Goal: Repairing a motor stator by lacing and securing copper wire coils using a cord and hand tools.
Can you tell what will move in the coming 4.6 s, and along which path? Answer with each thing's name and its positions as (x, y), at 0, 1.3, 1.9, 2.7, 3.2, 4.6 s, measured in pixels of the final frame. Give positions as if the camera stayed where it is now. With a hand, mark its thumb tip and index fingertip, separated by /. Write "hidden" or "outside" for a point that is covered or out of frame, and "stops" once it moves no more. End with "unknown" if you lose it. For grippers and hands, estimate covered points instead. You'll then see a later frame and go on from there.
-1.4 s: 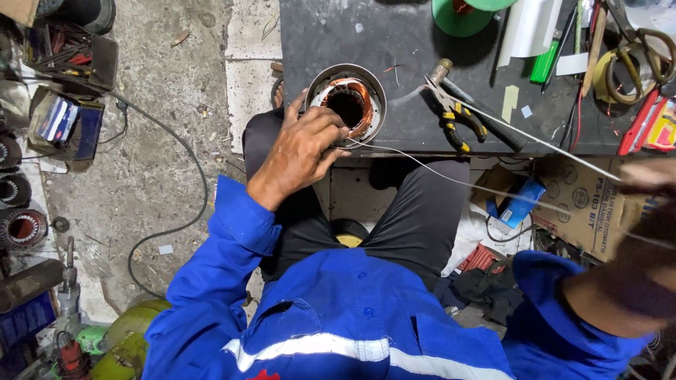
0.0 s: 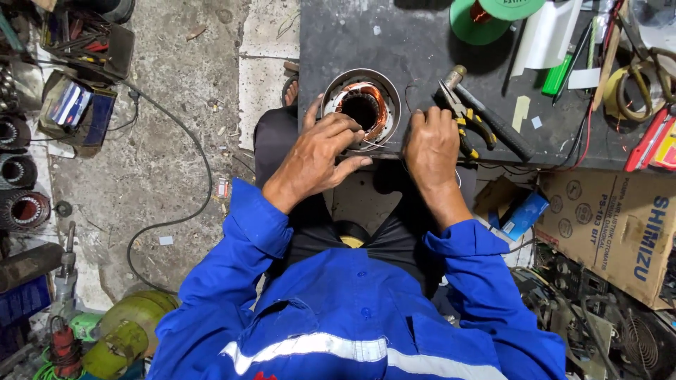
motor stator with copper coils: (360, 109) (359, 109) (359, 107) (361, 108) (359, 108) (369, 137)
white lacing cord: (458, 177) (454, 202) (453, 201) (418, 183) (415, 183) (452, 190)
left hand: (372, 161)/(362, 140) (367, 142)/(356, 142) (361, 133)/(356, 142) (364, 164)/(357, 139) (362, 155)/(357, 138) (366, 174)/(370, 171)
right hand: (417, 124)/(419, 122) (374, 163)/(369, 159) (376, 171)/(373, 168) (416, 146)/(418, 153) (399, 132)/(398, 138) (399, 182)/(396, 184)

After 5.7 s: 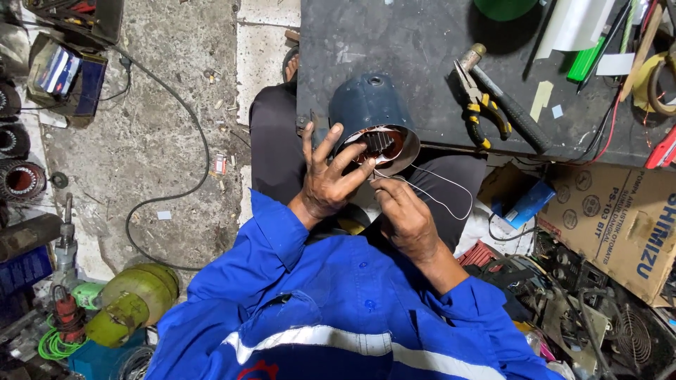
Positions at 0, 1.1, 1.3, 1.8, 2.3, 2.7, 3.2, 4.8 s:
motor stator with copper coils: (374, 127) (374, 128) (375, 127) (373, 125) (375, 124) (374, 125) (371, 113) (372, 93)
white lacing cord: (449, 184) (463, 191) (463, 191) (453, 185) (454, 185) (464, 195) (463, 193) (504, 152)
left hand: (370, 167)/(375, 161) (372, 166)/(375, 162) (372, 166)/(375, 162) (372, 165)/(375, 161) (374, 166)/(376, 161) (373, 165)/(374, 161) (366, 166)/(359, 170) (368, 134)/(362, 128)
right hand: (375, 201)/(374, 195) (410, 178)/(407, 177) (407, 173)/(403, 173) (385, 196)/(382, 187) (385, 197)/(381, 189) (390, 185)/(383, 167) (378, 142)/(372, 144) (660, 196)/outside

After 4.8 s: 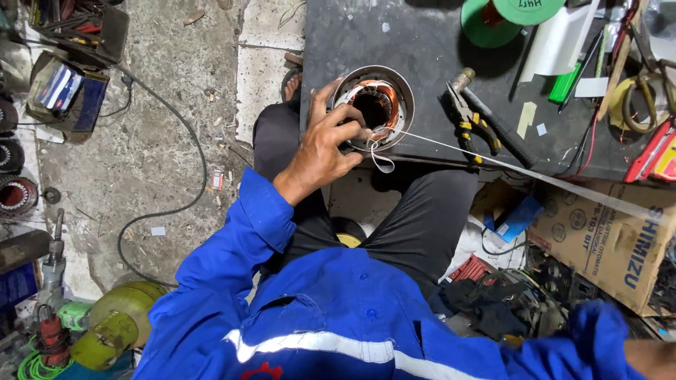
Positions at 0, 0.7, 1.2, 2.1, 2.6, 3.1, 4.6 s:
white lacing cord: (496, 164) (478, 141) (399, 131) (383, 148) (387, 154) (390, 155) (410, 79)
small hammer: (493, 120) (493, 120) (493, 120) (493, 120) (493, 120) (493, 120) (412, 160)
left hand: (369, 146)/(364, 140) (360, 151)/(364, 137) (360, 142)/(365, 137) (367, 136)/(362, 133) (379, 164)/(371, 127) (389, 146)/(392, 146) (395, 43)/(399, 57)
right hand: (639, 203)/(666, 184) (549, 158)/(536, 158) (404, 147)/(418, 142) (404, 166)/(398, 188) (402, 194)/(398, 205) (393, 201)/(399, 202) (451, 203)/(418, 155)

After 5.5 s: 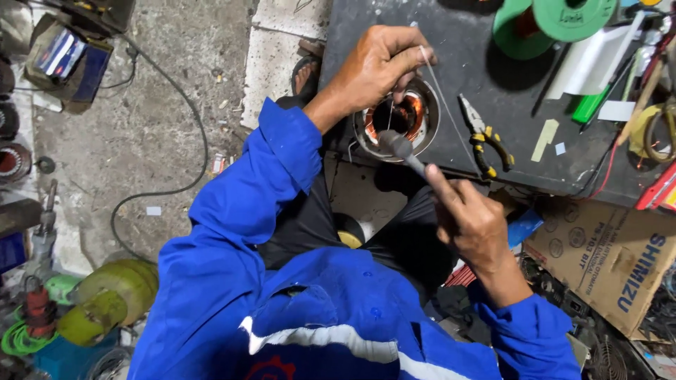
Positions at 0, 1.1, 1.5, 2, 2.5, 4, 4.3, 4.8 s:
white lacing cord: (440, 93) (437, 87) (433, 87) (436, 87) (432, 85) (403, 168) (402, 161) (398, 162)
small hammer: (425, 172) (517, 159) stops
left hand: (431, 51)/(434, 66) (428, 52)/(431, 65) (425, 51)/(427, 66) (425, 49)/(427, 66) (425, 49)/(426, 66) (392, 165)/(397, 141) (394, 160)/(397, 146) (394, 163)/(396, 149)
right hand: (444, 194)/(428, 168) (428, 144)/(434, 140) (368, 123)/(385, 131) (369, 122)/(380, 133) (386, 131)/(372, 129) (410, 192)/(407, 189) (396, 183)/(409, 162) (390, 169)/(409, 136)

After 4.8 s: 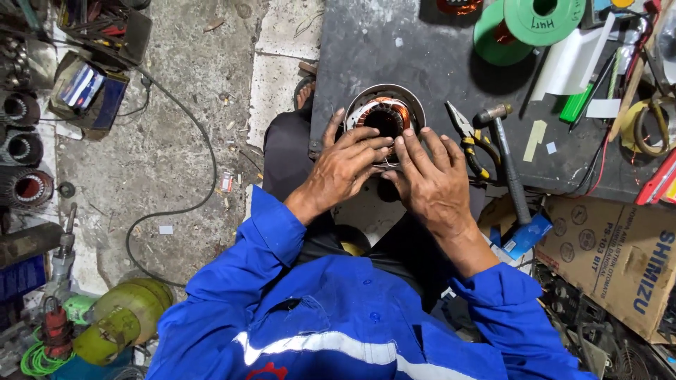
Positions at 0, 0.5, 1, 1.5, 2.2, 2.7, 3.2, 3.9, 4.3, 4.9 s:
small hammer: (508, 160) (507, 151) (473, 156) (457, 154) (437, 160) (439, 152) (434, 157) (433, 170) (433, 164) (474, 134)
right hand: (381, 173)/(397, 142) (498, 169)/(517, 166) (481, 175)/(485, 140) (452, 189)/(447, 148) (450, 192)/(439, 155) (451, 185)/(442, 144) (453, 191)/(442, 151) (446, 211)/(439, 168) (450, 198)/(433, 164) (462, 135)/(470, 119)

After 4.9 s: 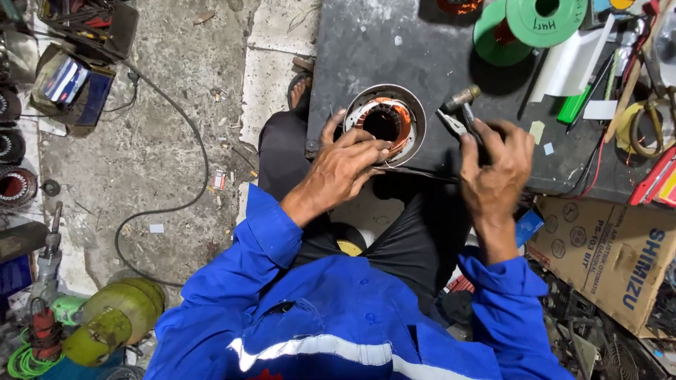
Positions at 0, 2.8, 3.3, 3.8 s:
white lacing cord: (396, 168) (473, 231) (467, 225) (412, 186)
small hammer: (476, 137) (485, 157) stops
right hand: (464, 137)/(472, 121) (634, 272)/(640, 263) (404, 195)/(398, 183) (394, 208)/(386, 198)

